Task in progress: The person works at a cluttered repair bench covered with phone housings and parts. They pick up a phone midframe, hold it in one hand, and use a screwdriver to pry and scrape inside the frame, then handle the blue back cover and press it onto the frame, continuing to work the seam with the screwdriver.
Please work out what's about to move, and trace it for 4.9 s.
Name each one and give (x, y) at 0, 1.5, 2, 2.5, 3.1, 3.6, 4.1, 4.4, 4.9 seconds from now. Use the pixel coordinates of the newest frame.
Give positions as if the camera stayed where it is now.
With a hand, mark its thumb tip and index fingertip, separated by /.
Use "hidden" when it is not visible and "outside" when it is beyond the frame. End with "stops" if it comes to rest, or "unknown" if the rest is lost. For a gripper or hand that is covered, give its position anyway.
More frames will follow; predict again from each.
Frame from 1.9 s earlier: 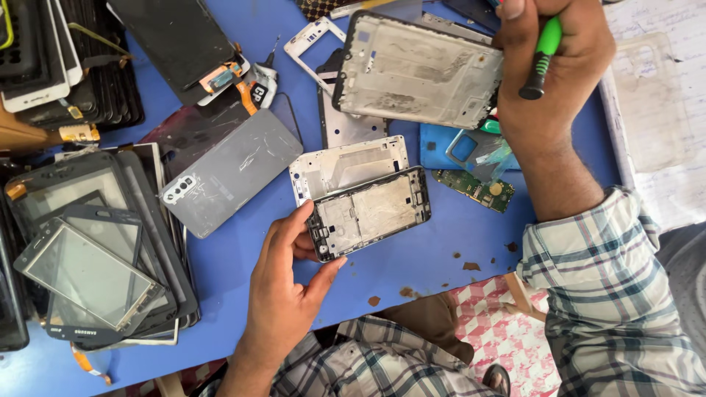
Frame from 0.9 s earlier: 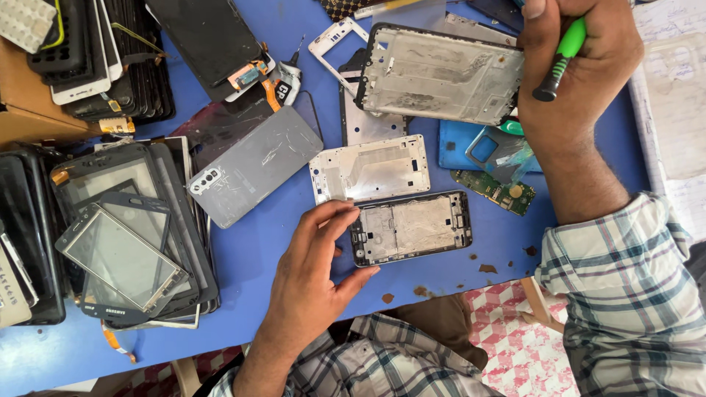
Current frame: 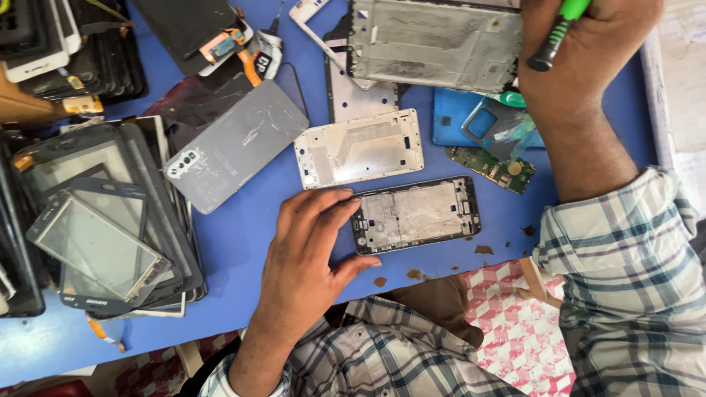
green and black screwdriver: (570, 11) (562, 22) outside (511, 6) outside outside outside outside outside
large grey metal phone midframe: (435, 44) (415, 163) (398, 171) (398, 178) (398, 181) (400, 186) (392, 184) (366, 170) (356, 167)
left hand: (380, 268)/(354, 203) (335, 207)/(325, 220) (351, 225)/(343, 228) (348, 219)/(339, 229) (345, 218)/(338, 225) (340, 221)/(335, 226) (338, 217)/(321, 220) (326, 215)/(303, 198) (328, 213)/(278, 179)
right hand: outside/(552, 18) outside/(528, 6) outside (464, 45)/outside outside outside outside outside outside

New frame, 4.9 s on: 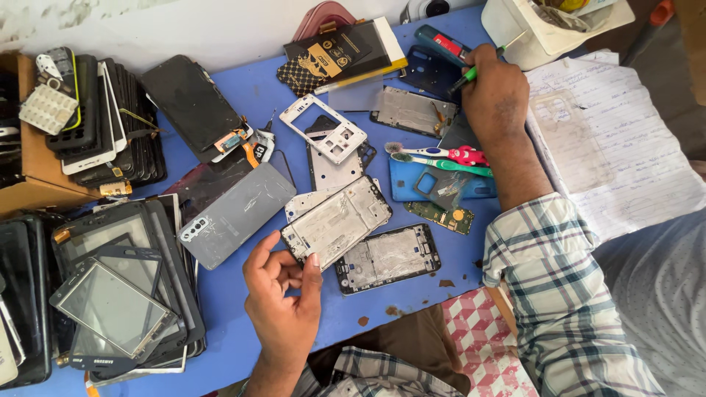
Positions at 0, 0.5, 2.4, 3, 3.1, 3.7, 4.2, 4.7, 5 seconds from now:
green and black screwdriver: (474, 73) (484, 64) (510, 58) (477, 77) (473, 81) (513, 57) (522, 58) stops
large grey metal phone midframe: (336, 224) (344, 224) (353, 230) stops
dark blue phone back cover: (432, 73) (432, 73) (447, 86) (362, 183) (355, 188) (328, 167) (320, 194) (319, 194) (326, 199)
teal phone case with red battery: (450, 49) (462, 35) (499, 43) (456, 59) (453, 63) (483, 23) (492, 19) (486, 21) (486, 22)
left hand: (315, 260)/(275, 234) (331, 259)/(284, 229) (448, 104)/(462, 53) (371, 220)/(357, 149) (358, 230)/(339, 163) (323, 206)/(278, 162) (315, 227)/(266, 183) (317, 225)/(265, 178) (320, 227)/(272, 177)
right hand: (467, 66)/(466, 52) (478, 62)/(484, 43) (510, 53)/(515, 27) (477, 72)/(477, 57) (474, 78)/(473, 62) (506, 56)/(512, 38) (510, 49)/(519, 43) (505, 50)/(515, 42) (503, 50)/(513, 41)

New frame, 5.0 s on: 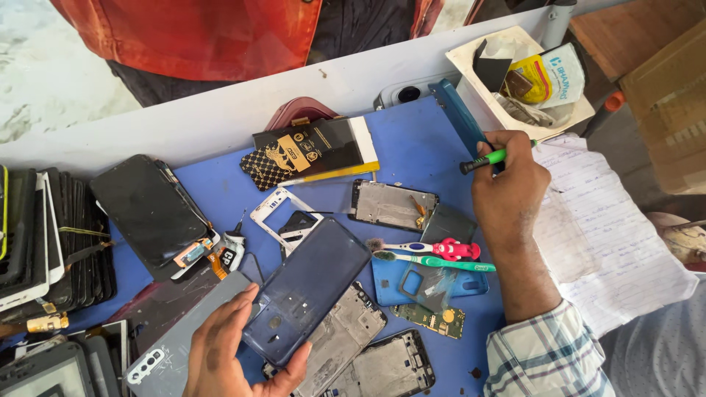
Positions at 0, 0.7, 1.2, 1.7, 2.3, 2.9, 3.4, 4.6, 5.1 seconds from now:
green and black screwdriver: (498, 157) (487, 158) (457, 172) (411, 209) (392, 229) (406, 232) (388, 275) (373, 314) (411, 220)
dark blue phone back cover: (306, 290) (320, 298) (318, 304) (321, 304) (327, 297) (312, 285) (265, 264) (279, 265) (295, 275)
teal phone case with red battery: (463, 121) (454, 126) (427, 146) (424, 160) stops
left hand: (300, 344)/(243, 296) (313, 347)/(257, 303) (318, 355)/(260, 313) (324, 344)/(270, 300) (301, 378)/(284, 282) (248, 346)/(300, 283) (204, 348)/(246, 270) (200, 330)/(255, 274) (199, 334)/(258, 287)
right hand: (481, 146)/(491, 139) (474, 149)/(482, 140) (451, 171)/(448, 162) (379, 200)/(382, 192) (355, 215)/(363, 216) (370, 224)/(385, 201) (373, 284)/(366, 236) (341, 302)/(334, 292) (389, 222)/(395, 196)

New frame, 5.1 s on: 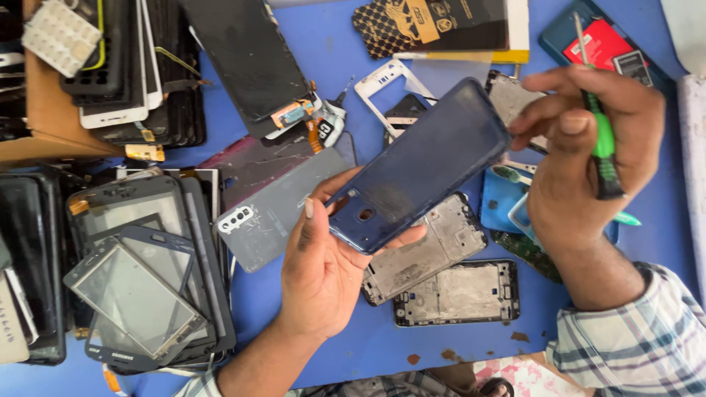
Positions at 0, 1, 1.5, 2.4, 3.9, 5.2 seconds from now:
green and black screwdriver: (601, 130) (571, 129) (570, 128) (580, 136) (598, 111) (645, 118)
dark blue phone back cover: (418, 165) (432, 162) (443, 164) (488, 190) (511, 207) (438, 151)
left hand: (306, 202)/(368, 170) (318, 207)/(378, 165) (352, 205)/(386, 186) (427, 275)/(410, 256) (441, 282)/(417, 208) (412, 236)/(362, 187)
right hand: (574, 125)/(580, 94) (521, 116)/(540, 105) (531, 122)/(538, 113) (578, 128)/(537, 109) (642, 116)/(566, 125) (570, 96)/(608, 61)

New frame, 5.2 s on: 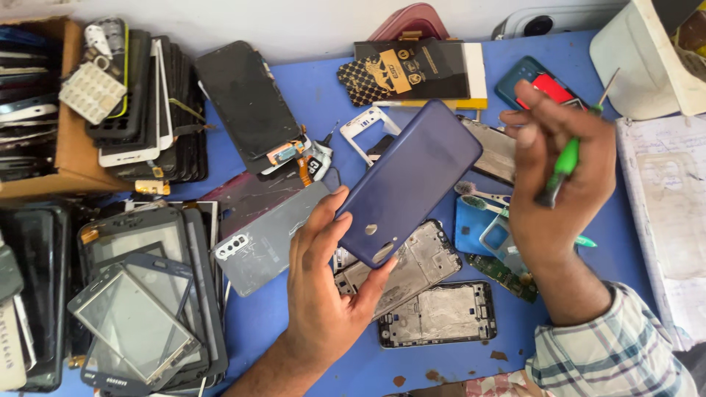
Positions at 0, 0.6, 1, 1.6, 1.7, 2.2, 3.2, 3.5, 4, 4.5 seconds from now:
green and black screwdriver: (569, 154) (493, 193) (525, 162) (536, 160) (543, 159) (551, 157) (550, 157) (576, 156) (551, 164) (512, 162)
dark blue phone back cover: (408, 183) (403, 181) (422, 193) (436, 205) (438, 198) (443, 191) (442, 195) (437, 194) (419, 193) (416, 202)
left hand: (390, 258)/(343, 214) (393, 258)/(343, 214) (406, 266)/(358, 210) (398, 269)/(359, 200) (382, 253)/(378, 208) (357, 232)/(391, 230) (372, 247)/(378, 231) (354, 244)/(358, 225) (347, 241)/(346, 235) (347, 243)/(352, 231)
right hand: (511, 138)/(537, 110) (426, 214)/(476, 145) (484, 148)/(505, 126) (503, 137)/(505, 135) (512, 135)/(511, 131) (524, 133)/(526, 125) (524, 137)/(523, 132) (550, 125)/(544, 124) (518, 150)/(503, 149) (496, 170)/(476, 162)

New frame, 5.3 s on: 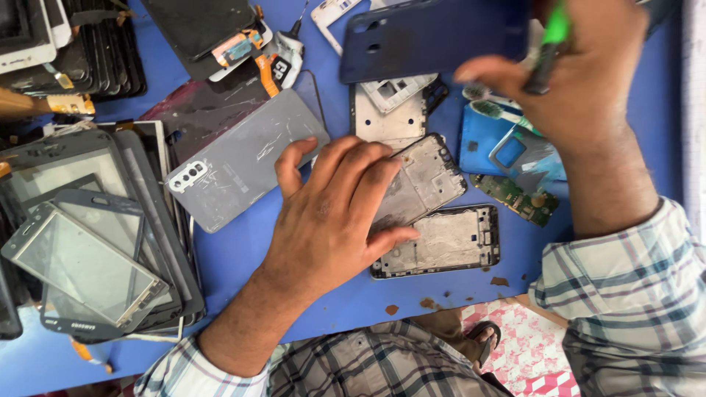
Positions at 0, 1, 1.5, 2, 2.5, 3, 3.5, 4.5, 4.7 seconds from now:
green and black screwdriver: (556, 28) (520, 80) (545, 77) (533, 72) (549, 189) (453, 243) (530, 213) (497, 209) (503, 207)
large grey metal phone midframe: (403, 190) (408, 173) (397, 153) (395, 155) (368, 150) (378, 132) (388, 151) (376, 154) (375, 150)
dark blue phone back cover: (435, 39) (411, 44) stops
left hand: (415, 240)/(393, 162) (404, 215)/(404, 153) (329, 179)/(316, 103) (280, 157)/(366, 117) (261, 153)/(349, 121) (299, 159)/(354, 134) (322, 172)/(374, 146) (318, 158)/(368, 125) (316, 157)/(366, 124)
right hand: (471, 77)/(533, 21) (448, 140)/(455, 66) (468, 93)/(485, 81) (472, 88)/(490, 68) (572, 212)/(526, 147) (417, 194)/(418, 187) (488, 161)/(503, 148) (446, 169)/(470, 153) (443, 170)/(469, 154)

